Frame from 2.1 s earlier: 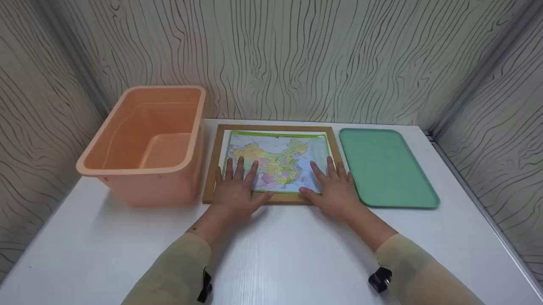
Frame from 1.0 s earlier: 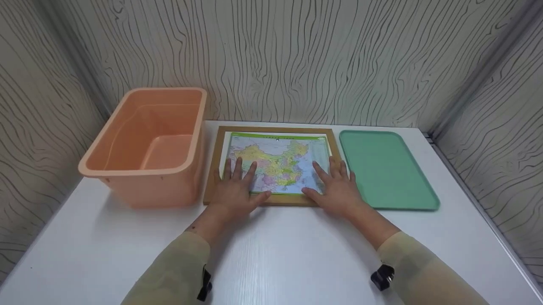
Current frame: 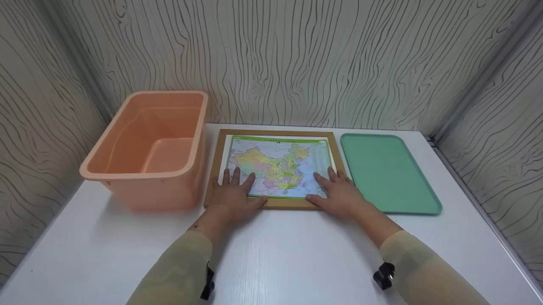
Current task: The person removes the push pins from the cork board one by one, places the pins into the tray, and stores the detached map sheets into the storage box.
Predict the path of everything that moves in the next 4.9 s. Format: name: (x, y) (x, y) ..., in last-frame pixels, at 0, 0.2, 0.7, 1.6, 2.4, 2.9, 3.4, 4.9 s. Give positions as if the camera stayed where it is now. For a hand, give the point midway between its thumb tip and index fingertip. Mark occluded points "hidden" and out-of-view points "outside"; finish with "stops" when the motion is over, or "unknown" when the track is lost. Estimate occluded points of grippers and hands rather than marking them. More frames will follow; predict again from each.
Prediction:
wood-framed cork board: (277, 167) (278, 167) (278, 168) (279, 174) (280, 181) (280, 184) (281, 187) (281, 195)
small metal push pin: (278, 142) (278, 143) (279, 143) (279, 148) (280, 153) (280, 155) (281, 158) (281, 165)
green-bordered map sheet: (280, 166) (280, 166) (281, 167) (281, 173) (283, 180) (282, 183) (284, 186) (284, 194)

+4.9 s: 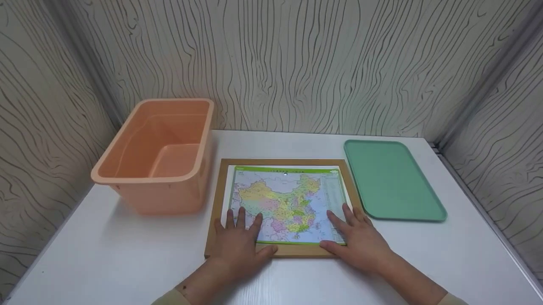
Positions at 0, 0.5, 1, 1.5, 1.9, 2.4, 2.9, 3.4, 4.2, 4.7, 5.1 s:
left hand: (275, 237) (277, 225) unknown

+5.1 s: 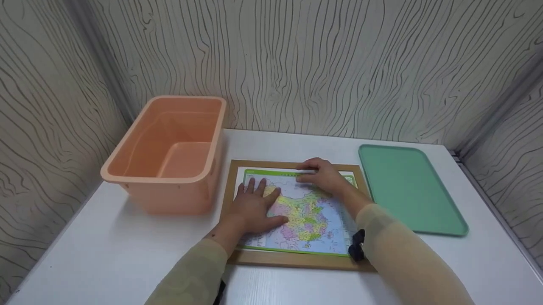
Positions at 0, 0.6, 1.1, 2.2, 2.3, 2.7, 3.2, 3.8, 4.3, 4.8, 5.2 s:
small metal push pin: (297, 178) (297, 178) (297, 178) (297, 178) (297, 178) (296, 179) (297, 179) (298, 179) (298, 178) (300, 175) (310, 171)
right hand: (303, 180) (304, 184) (303, 186) (303, 187) (303, 187) (304, 187) (304, 187) (305, 187) (306, 185) (307, 182) (317, 180)

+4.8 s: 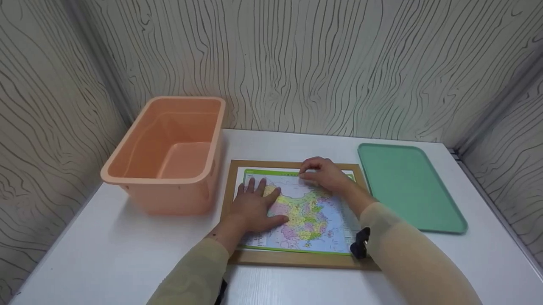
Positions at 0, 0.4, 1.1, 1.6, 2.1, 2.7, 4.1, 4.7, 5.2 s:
small metal push pin: (300, 175) (310, 171) (336, 167) (352, 168) (366, 170) (381, 175) (393, 188) (391, 191) (390, 192)
right hand: (307, 182) (317, 179) (342, 177) (358, 177) (372, 179) (387, 183) (399, 194) (398, 198) (397, 199)

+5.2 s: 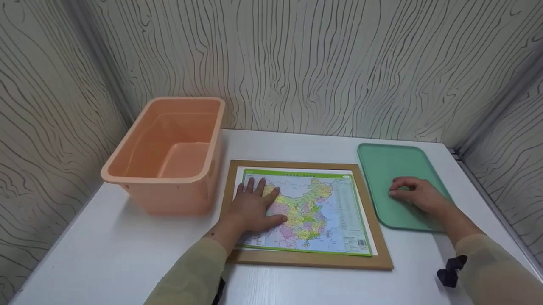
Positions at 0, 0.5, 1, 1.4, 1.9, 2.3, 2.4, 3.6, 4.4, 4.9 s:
right hand: (396, 199) (395, 197) (393, 188) (377, 182) (362, 177) (355, 177) (354, 177) (350, 183) (349, 178) (351, 177)

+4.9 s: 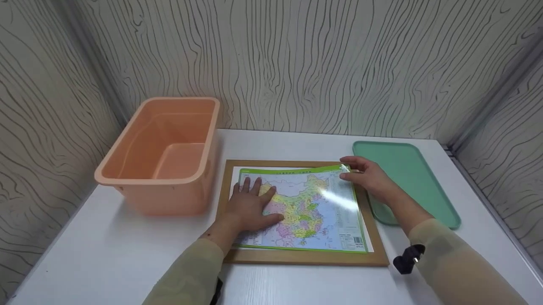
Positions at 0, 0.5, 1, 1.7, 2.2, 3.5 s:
green-bordered map sheet: (296, 207) (297, 207) (296, 207) (296, 207) (297, 207) (306, 195)
right hand: (346, 175) (345, 181) (346, 185) (349, 192) (350, 193) (362, 184)

